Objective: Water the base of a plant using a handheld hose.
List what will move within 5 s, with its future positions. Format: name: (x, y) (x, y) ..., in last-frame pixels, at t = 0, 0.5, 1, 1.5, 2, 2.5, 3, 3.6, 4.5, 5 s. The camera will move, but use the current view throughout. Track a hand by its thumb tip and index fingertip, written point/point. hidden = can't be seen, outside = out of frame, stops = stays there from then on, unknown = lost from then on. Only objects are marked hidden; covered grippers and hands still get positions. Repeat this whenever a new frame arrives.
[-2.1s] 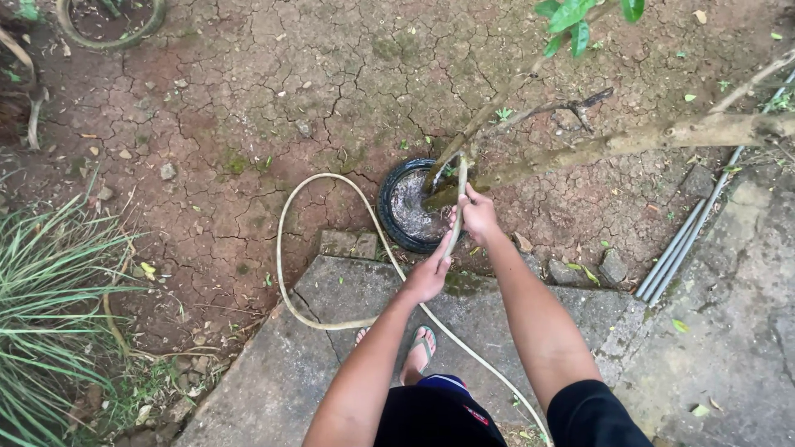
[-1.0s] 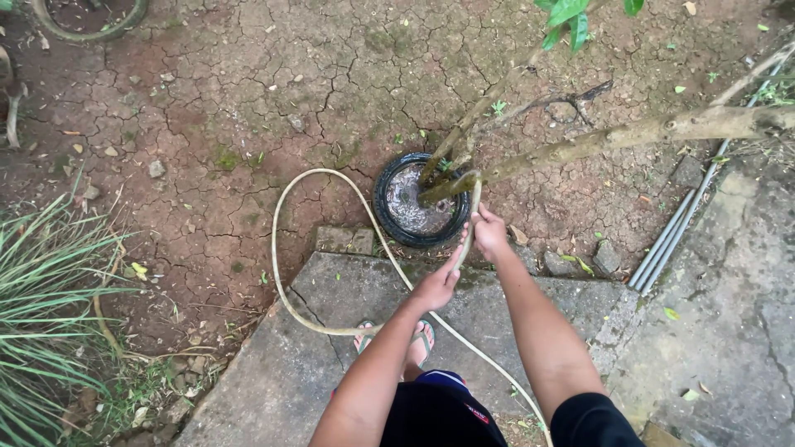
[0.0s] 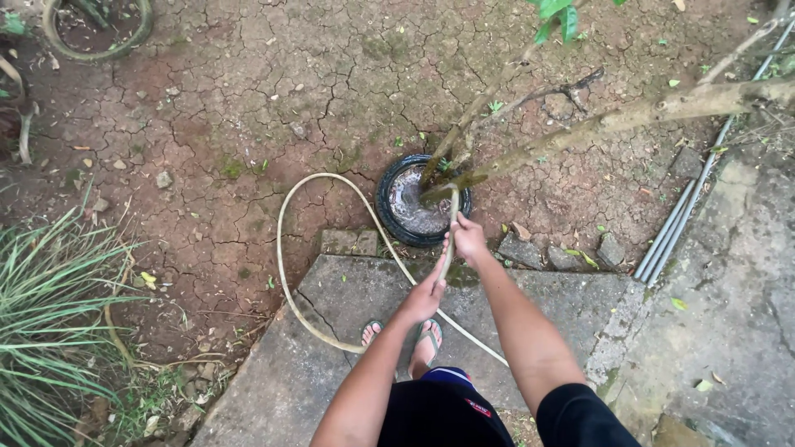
beige garden hose: (448, 252) (429, 255) (432, 268) (419, 273) (453, 285) (445, 281) (434, 258) (444, 261) (454, 260) (401, 246)
left hand: (445, 281)/(444, 253) (428, 287)/(424, 259) (431, 301)/(428, 273) (420, 308)/(416, 279) (446, 322)/(446, 295) (441, 318)/(441, 289) (432, 291)/(429, 262) (439, 296)/(438, 268) (448, 292)/(448, 265) (398, 286)/(394, 260)
right hand: (452, 223)/(456, 209) (428, 223)/(430, 208) (431, 238)/(431, 224) (416, 243)/(415, 232) (454, 261)/(456, 248) (446, 256)/(449, 243) (434, 226)/(436, 211) (444, 235)/(447, 220) (457, 233)/(463, 220) (400, 225)/(402, 210)

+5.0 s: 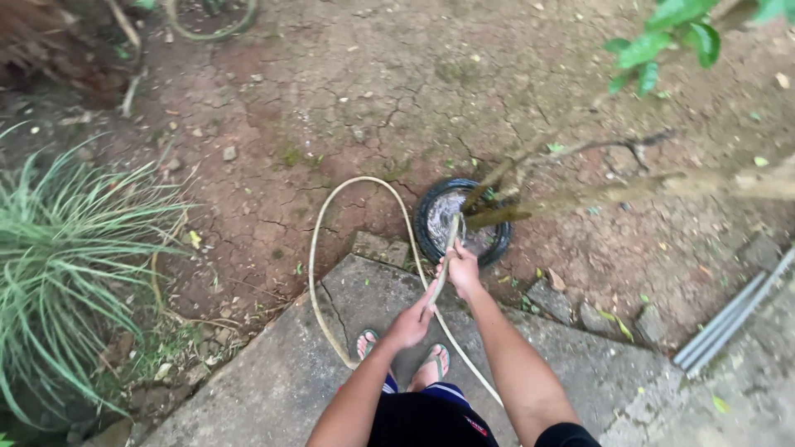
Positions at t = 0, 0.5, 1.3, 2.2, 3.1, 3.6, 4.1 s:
beige garden hose: (443, 271) (377, 224) (271, 156) (228, 43) outside stops
left hand: (432, 308)/(434, 282) (361, 256)/(362, 232) (268, 178)/(259, 158) (234, 60)/(214, 38) outside outside outside
right hand: (447, 250)/(451, 237) (384, 202)/(394, 189) (268, 129)/(278, 110) (214, 12)/outside outside outside outside

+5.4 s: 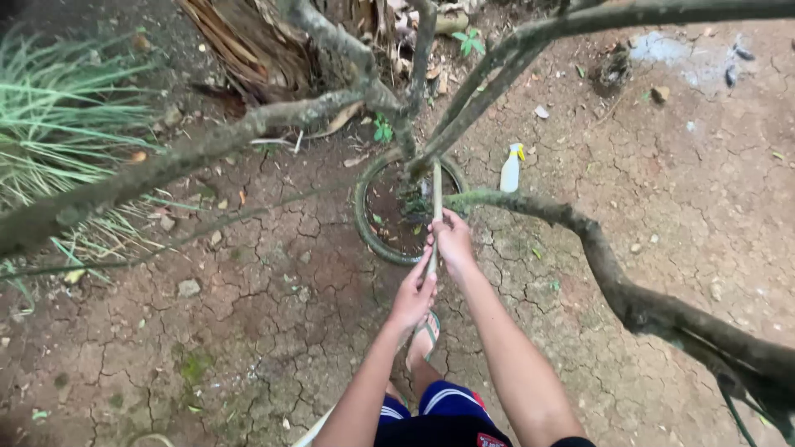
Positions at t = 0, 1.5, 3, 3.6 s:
beige garden hose: (435, 246) (390, 275) (375, 293) (367, 295)
left hand: (435, 277)/(428, 248) (385, 310)/(384, 285) (366, 325)/(367, 298) (357, 330)/(358, 304)
right hand: (434, 219)/(435, 207) (391, 261)/(387, 254) (379, 271)/(386, 253) (369, 274)/(376, 256)

